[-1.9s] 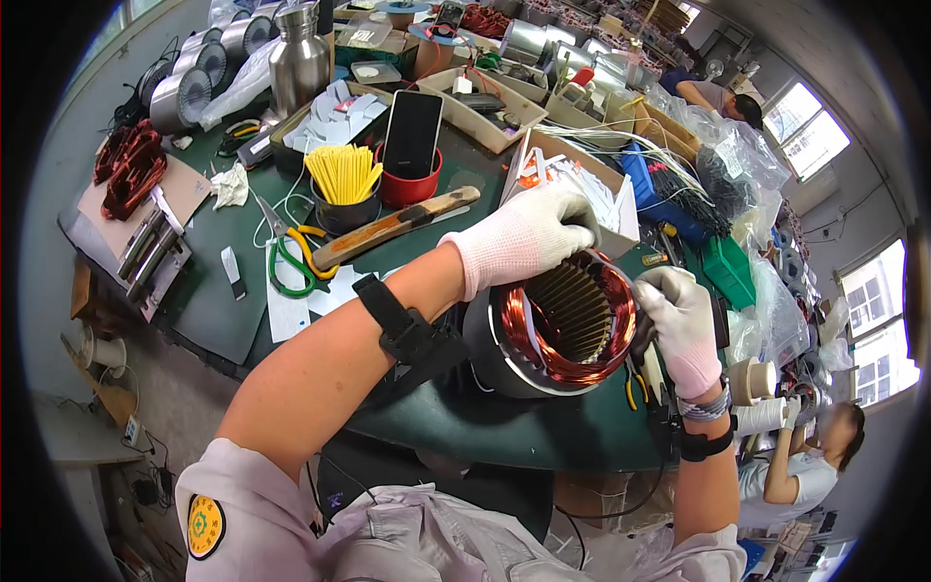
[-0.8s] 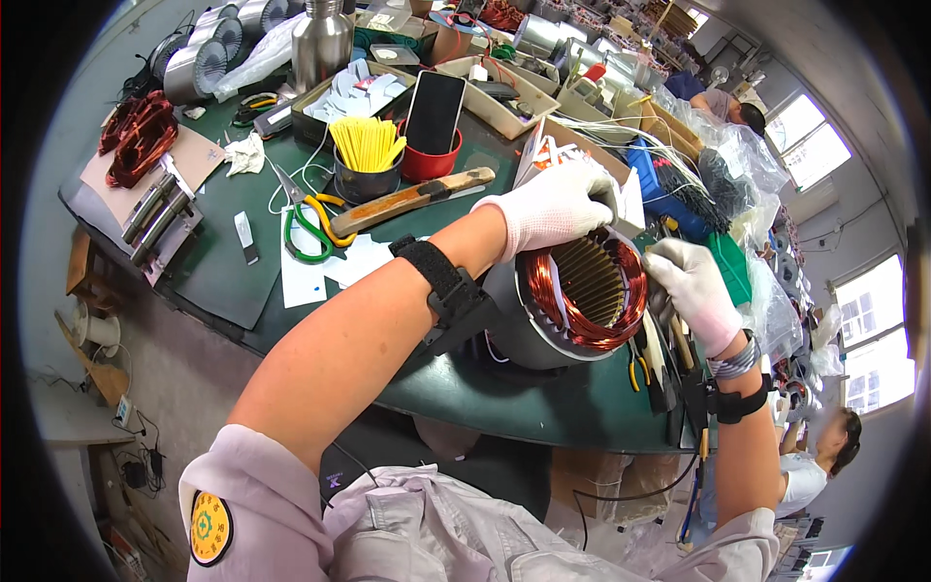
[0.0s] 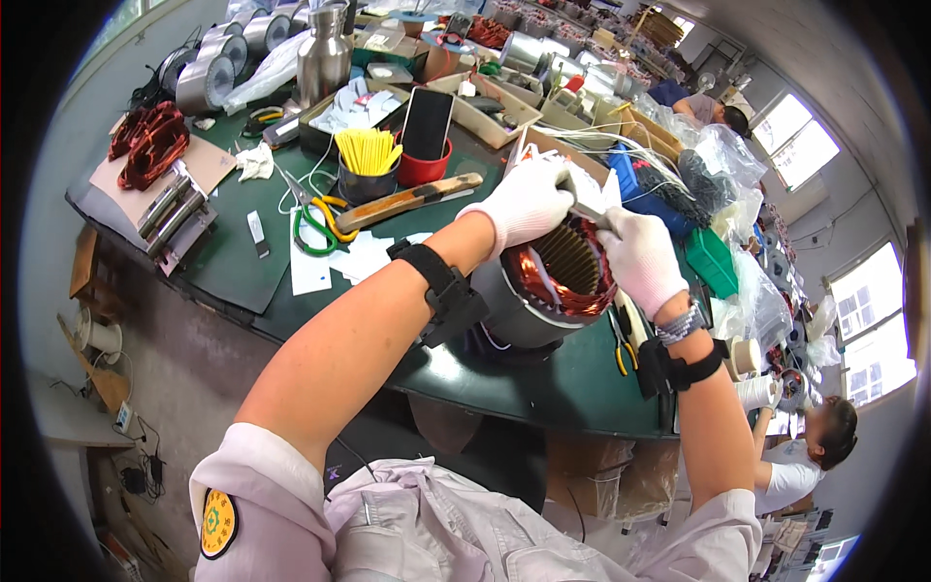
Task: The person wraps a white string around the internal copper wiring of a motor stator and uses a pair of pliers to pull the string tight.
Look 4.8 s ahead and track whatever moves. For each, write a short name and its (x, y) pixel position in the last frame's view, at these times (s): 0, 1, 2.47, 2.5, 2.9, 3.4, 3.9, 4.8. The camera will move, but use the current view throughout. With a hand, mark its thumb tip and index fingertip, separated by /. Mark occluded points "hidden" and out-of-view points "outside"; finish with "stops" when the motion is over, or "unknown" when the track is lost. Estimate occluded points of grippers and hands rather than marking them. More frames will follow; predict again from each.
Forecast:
small white insulation paper: hidden hidden (561, 362) (561, 360) (555, 352) (586, 335) (611, 259) (611, 247)
left hand: (568, 197)/(565, 198) (356, 294)/(348, 262) (410, 264)/(412, 251) (431, 237)/(435, 224) (554, 208)/(547, 202) (560, 203)/(555, 194) (570, 214)/(574, 216) (573, 213)/(576, 215)
right hand: (601, 234)/(606, 236) (585, 372)/(587, 360) (574, 375)/(569, 368) (574, 372)/(569, 366) (570, 352)/(565, 360) (604, 304)/(602, 309) (619, 269)/(616, 269) (619, 248)/(619, 275)

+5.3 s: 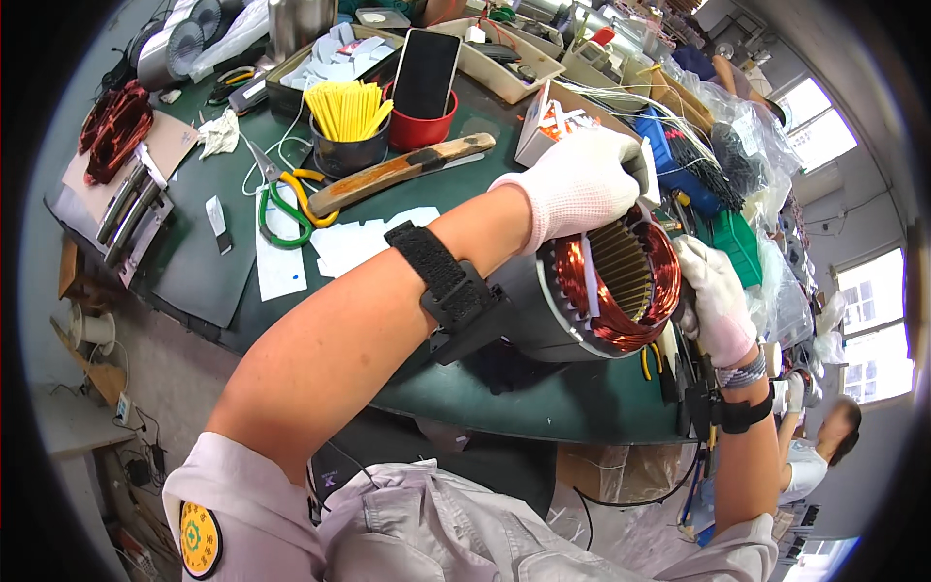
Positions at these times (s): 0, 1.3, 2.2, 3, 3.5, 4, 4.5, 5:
motor stator with copper windings: (594, 288) (600, 288) (594, 291) (601, 290) (574, 276) (590, 273) stops
small white insulation paper: hidden hidden hidden hidden hidden hidden (352, 244) (518, 375)
left hand: (634, 187)/(633, 189) (634, 186)/(632, 185) (633, 187)/(630, 187) (632, 185)/(634, 188) (612, 179)/(610, 178) (355, 263)/(355, 237) (341, 243)/(338, 242) (483, 374)/(485, 367)
right hand: (677, 241)/(667, 270) (677, 261)/(676, 254) (690, 259)/(682, 253) (680, 245)/(675, 244) (658, 243)/(650, 234) (614, 368)/(614, 351) (605, 374)/(607, 360) (539, 433)/(545, 416)

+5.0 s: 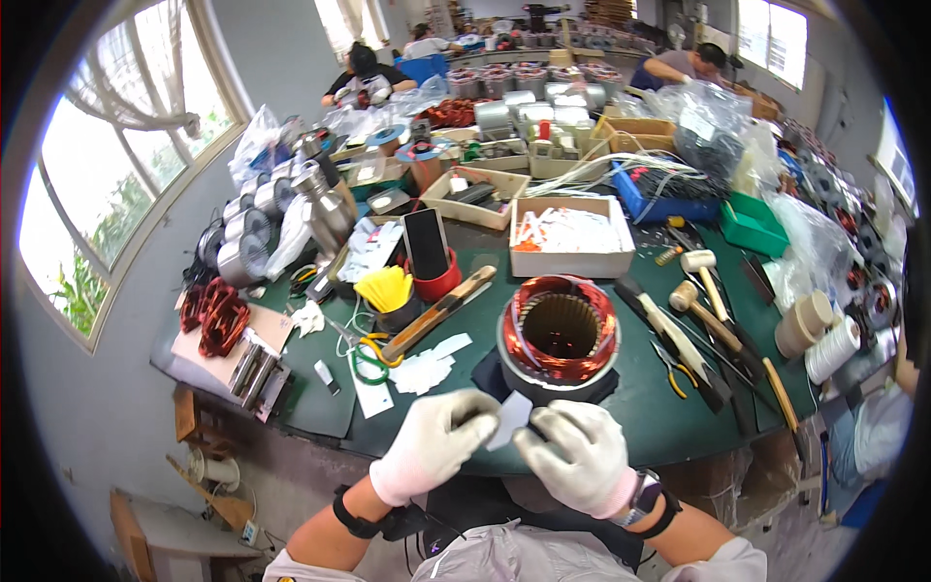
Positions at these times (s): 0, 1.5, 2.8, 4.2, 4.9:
small white insulation paper: (509, 419) (618, 308) (613, 283) (601, 277) (610, 274)
left hand: (488, 423)/(496, 421) (555, 272)/(564, 270) (553, 266)/(557, 271) (572, 275)/(561, 265) (574, 265)/(564, 265)
right hand: (536, 455)/(522, 438) (627, 311)/(624, 314) (615, 280)/(616, 291) (610, 275)/(616, 284) (619, 275)/(626, 290)

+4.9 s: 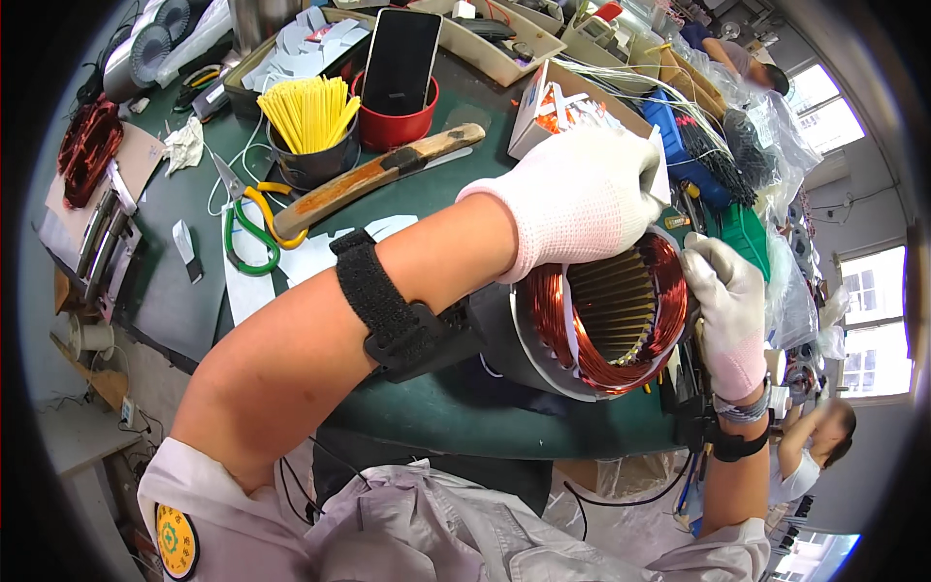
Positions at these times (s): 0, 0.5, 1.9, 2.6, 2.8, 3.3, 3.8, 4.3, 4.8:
small white insulation paper: (671, 239) (672, 235) (657, 216) (622, 191) (608, 187) hidden hidden hidden hidden
left hand: (649, 207)/(625, 194) (651, 200)/(629, 185) (648, 200)/(623, 181) (591, 186)/(597, 172) (580, 187)/(589, 176) (485, 217)/(496, 176) (394, 361)/(395, 350) (384, 385)/(390, 371) (381, 381)/(370, 368)
right hand: (687, 252)/(678, 269) (690, 253)/(683, 256) (672, 223)/(666, 242) (649, 238)/(631, 189) (655, 239)/(616, 198) (646, 349)/(650, 330) (608, 385)/(614, 391) (602, 407)/(614, 404) (582, 406)/(587, 407)

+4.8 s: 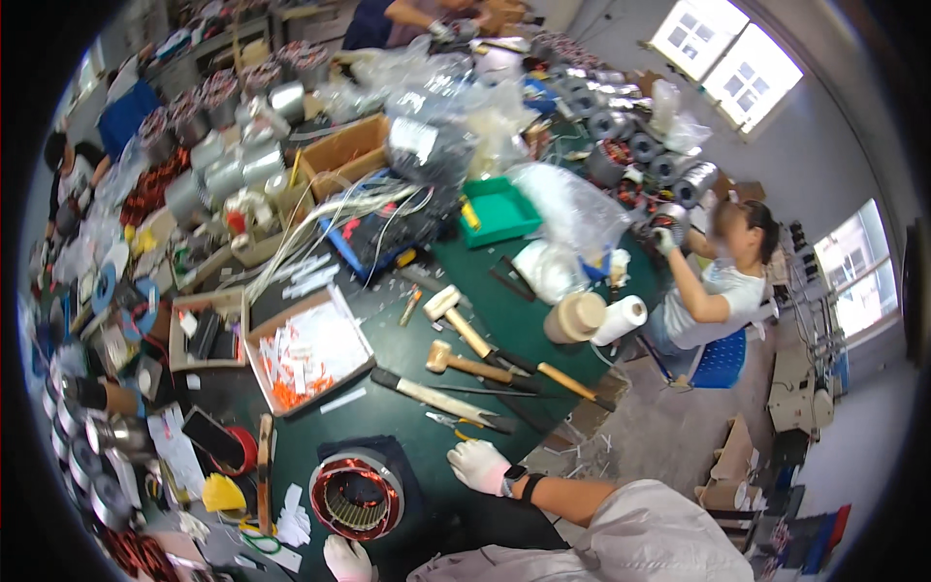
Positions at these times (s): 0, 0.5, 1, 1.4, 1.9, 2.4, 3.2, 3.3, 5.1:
spool of white string: (620, 319) (620, 319) (620, 319) (609, 322) (658, 264) (564, 313) stops
beige stepped wooden cylinder: (575, 317) (569, 315) (507, 277) stops
length of white string: hidden hidden hidden hidden (626, 315) (553, 350) (611, 410) (615, 418) hidden
left hand: (354, 540)/(346, 538) (368, 568)/(358, 559) (446, 510)/(437, 498) (532, 413)/(523, 391) (659, 372)/(643, 397) (621, 412)/(590, 409) (254, 98)/(263, 88) (236, 101)/(248, 92) (496, 441)/(486, 428)
right hand: (454, 466)/(460, 462) (559, 327)/(578, 292) (517, 308)/(525, 267) (612, 334)/(613, 302) (674, 295)/(681, 252) (559, 326)/(561, 292) (707, 471)/(710, 469) (714, 476)/(718, 472) (272, 544)/(270, 538)

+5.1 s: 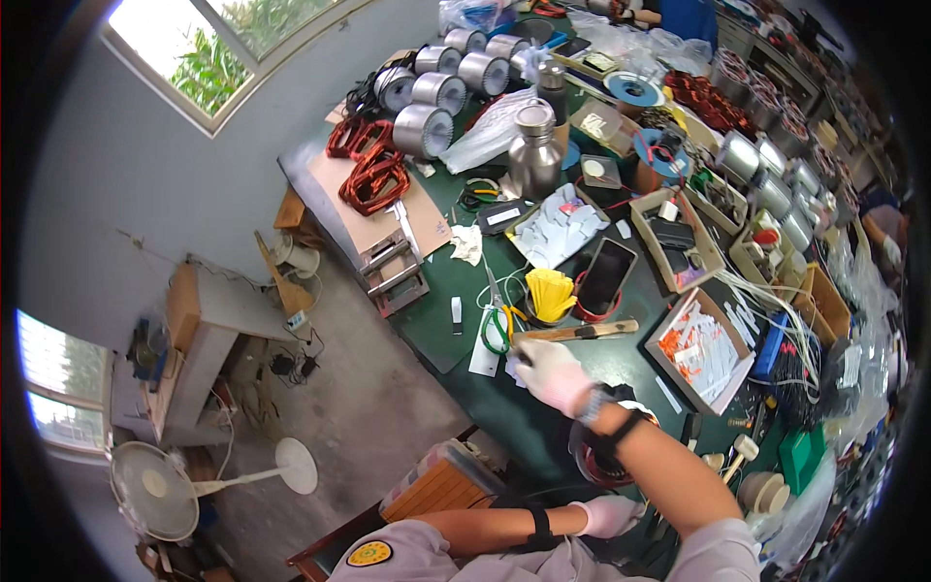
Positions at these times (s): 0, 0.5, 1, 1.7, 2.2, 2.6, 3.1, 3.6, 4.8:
green and yellow scissors: (498, 320) (481, 313) (729, 476) (670, 532) (717, 526) (744, 563) (739, 581) (717, 553) hidden
length of white string: hidden hidden hidden (714, 518) (699, 492) (715, 542) (683, 538) (691, 524) (457, 391)
left hand: (631, 526)/(636, 513) (640, 531)/(644, 528) (638, 521)/(649, 515) (696, 534)/(700, 527) (669, 517)/(675, 509) (740, 538)/(745, 516) (719, 533)/(707, 531) (699, 530)/(701, 523) (370, 250)/(370, 252)
right hand: (520, 361)/(521, 355) (487, 327)/(500, 305) (702, 535)/(712, 447) (665, 523)/(650, 518) (711, 522)/(700, 508) (739, 571)/(722, 548) outside/(724, 569) (676, 543)/(699, 521) (636, 564)/(636, 565)

